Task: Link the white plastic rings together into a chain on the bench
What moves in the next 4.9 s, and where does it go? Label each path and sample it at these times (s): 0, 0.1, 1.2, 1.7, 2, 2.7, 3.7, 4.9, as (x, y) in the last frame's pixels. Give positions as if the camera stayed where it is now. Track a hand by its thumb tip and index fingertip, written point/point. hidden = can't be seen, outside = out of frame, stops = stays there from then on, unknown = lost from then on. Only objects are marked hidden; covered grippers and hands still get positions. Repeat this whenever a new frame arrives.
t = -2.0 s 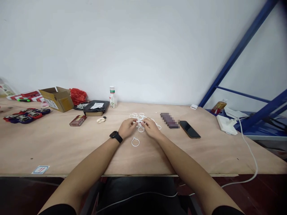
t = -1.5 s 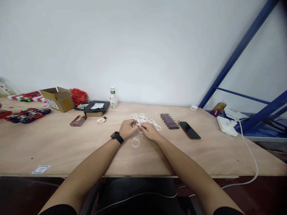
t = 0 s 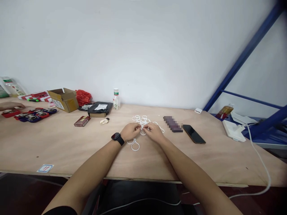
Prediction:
white plastic ring: (135, 146) (135, 146) (135, 146) (130, 151) (127, 149) stops
white plastic ring: (143, 131) (143, 132) (138, 140) (135, 142) (133, 143) stops
white plastic ring: hidden hidden hidden (155, 125) (155, 126) (143, 123) (143, 127) (138, 139)
left hand: (140, 129)/(141, 128) (140, 129)/(142, 129) (140, 135)/(141, 138) (148, 141)/(144, 139) (143, 137)/(136, 137) (142, 126)/(142, 120) (142, 126)/(142, 127) (143, 136)/(138, 138)
right hand: (144, 128)/(143, 129) (144, 128)/(143, 129) (147, 126)/(147, 127) (157, 129)/(156, 127) (158, 129)/(155, 127) (147, 127)/(142, 126) (144, 126)/(142, 124) (156, 126)/(155, 126)

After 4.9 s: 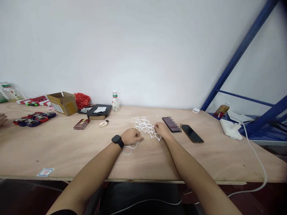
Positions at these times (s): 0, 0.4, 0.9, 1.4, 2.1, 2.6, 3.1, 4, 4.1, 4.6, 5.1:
white plastic ring: (154, 129) (141, 131) (141, 130) (142, 131) (141, 140) (140, 144) stops
white plastic ring: hidden hidden hidden hidden (160, 130) (160, 130) (146, 130) (143, 132) (142, 131) (139, 139) (140, 141)
white plastic ring: hidden hidden hidden hidden hidden hidden hidden hidden hidden (159, 137) (144, 130)
left hand: (143, 138)/(138, 140) (142, 128)/(141, 129) (143, 130)/(141, 132) (144, 130)/(142, 132) (142, 136)/(142, 136) (145, 141)/(140, 143) (145, 133)/(148, 130) (139, 132)/(144, 132) (139, 131)/(143, 131) (138, 136)/(142, 137) (143, 131)/(145, 127)
right hand: (155, 127)/(154, 127) (142, 128)/(143, 130) (143, 129)/(141, 129) (144, 130)/(143, 129) (160, 127)/(155, 125) (162, 129)/(161, 129) (144, 130)/(145, 131) (141, 130)/(141, 130) (143, 130)/(143, 129) (159, 139)/(158, 137) (145, 130)/(144, 128)

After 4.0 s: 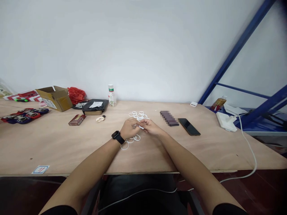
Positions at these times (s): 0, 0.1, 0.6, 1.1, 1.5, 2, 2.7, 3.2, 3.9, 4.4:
white plastic ring: (141, 126) (140, 125) (137, 133) (138, 135) (138, 135) (138, 135) hidden hidden hidden hidden
white plastic ring: hidden hidden (158, 131) (142, 124) (140, 123) (139, 125) (142, 135) stops
white plastic ring: hidden hidden hidden hidden hidden hidden (150, 128) (142, 123) (138, 125) (139, 132)
left hand: (137, 126)/(142, 126) (137, 125)/(141, 126) (137, 130)/(140, 131) (142, 125)/(144, 121) (139, 123)/(142, 122) (135, 122)/(138, 124) (138, 130)/(141, 133) (141, 124)/(142, 122) (133, 122)/(136, 124) (139, 131)/(142, 132)
right hand: (139, 124)/(139, 124) (141, 124)/(141, 123) (157, 133)/(156, 130) (143, 124)/(142, 122) (143, 123)/(141, 122) (138, 127)/(137, 125) (149, 128)/(147, 127) (145, 121)/(144, 121) (139, 126)/(139, 124) (155, 126)/(150, 125)

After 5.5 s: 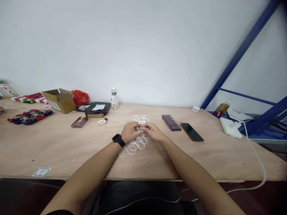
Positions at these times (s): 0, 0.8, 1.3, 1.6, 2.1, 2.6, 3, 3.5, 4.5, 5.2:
white plastic ring: (142, 130) (141, 136) hidden hidden hidden hidden hidden hidden hidden hidden
white plastic ring: hidden (147, 131) (144, 130) (144, 129) (140, 134) hidden hidden hidden hidden hidden
white plastic ring: hidden hidden hidden hidden (145, 125) (142, 128) (142, 130) (142, 133) hidden hidden
white plastic ring: hidden hidden hidden hidden hidden hidden hidden (147, 124) (143, 129) (141, 129)
left hand: (141, 130)/(142, 128) (139, 133)/(143, 134) (144, 129)/(143, 132) (144, 129)/(142, 132) (138, 127)/(141, 127) (141, 130)/(143, 126) (143, 129)/(140, 130) (143, 129)/(141, 133) (144, 130)/(146, 124) (142, 126)/(140, 128)
right hand: (142, 129)/(143, 130) (148, 133)/(146, 133) (145, 129)/(146, 128) (145, 129)/(144, 128) (148, 130)/(142, 123) (144, 129)/(143, 131) (144, 128)/(142, 131) (149, 125)/(145, 121) (144, 126)/(146, 125) (144, 129)/(141, 129)

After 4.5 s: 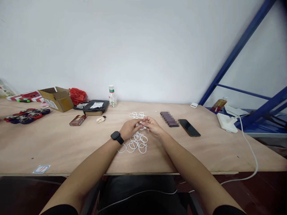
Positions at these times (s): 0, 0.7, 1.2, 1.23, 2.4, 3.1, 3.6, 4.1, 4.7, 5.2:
white plastic ring: (141, 125) (140, 126) (144, 127) (144, 128) (139, 126) (146, 133) (146, 133) hidden hidden hidden
white plastic ring: hidden hidden hidden hidden hidden (137, 124) (138, 126) (140, 126) (138, 125) (141, 134)
left hand: (143, 126)/(145, 120) (140, 123)/(138, 124) (132, 123)/(134, 122) (132, 124)/(134, 123) (138, 126)/(138, 125) (135, 126)/(135, 129) (139, 127)/(136, 129) (139, 125)/(141, 123) (135, 124)/(138, 125) (141, 132)/(143, 132)
right hand: (142, 122)/(144, 121) (143, 125)/(140, 125) (146, 128)/(140, 127) (146, 128)/(141, 127) (139, 127)/(137, 127) (144, 123)/(141, 123) (143, 124)/(141, 123) (143, 126)/(141, 126) (139, 126)/(139, 125) (148, 125)/(146, 121)

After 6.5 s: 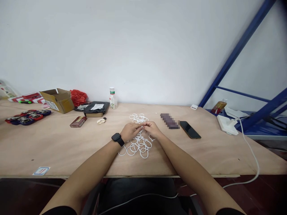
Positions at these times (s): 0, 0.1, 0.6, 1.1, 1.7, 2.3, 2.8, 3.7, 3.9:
white plastic ring: hidden hidden (142, 122) (142, 125) (140, 124) (138, 125) (140, 126) (140, 131) (140, 132)
left hand: (141, 128)/(145, 125) (142, 129)/(146, 126) (139, 130)/(140, 130) (142, 133)/(142, 131) (140, 126)/(140, 123) (136, 123)/(135, 118) (141, 127)/(142, 124) (140, 129)/(140, 129) (141, 129)/(140, 131)
right hand: (142, 127)/(141, 127) (143, 128)/(142, 128) (145, 126)/(141, 122) (144, 126)/(143, 127) (141, 126)/(140, 127) (141, 126)/(139, 125) (142, 126)/(140, 126) (149, 122)/(146, 120) (149, 125)/(148, 123)

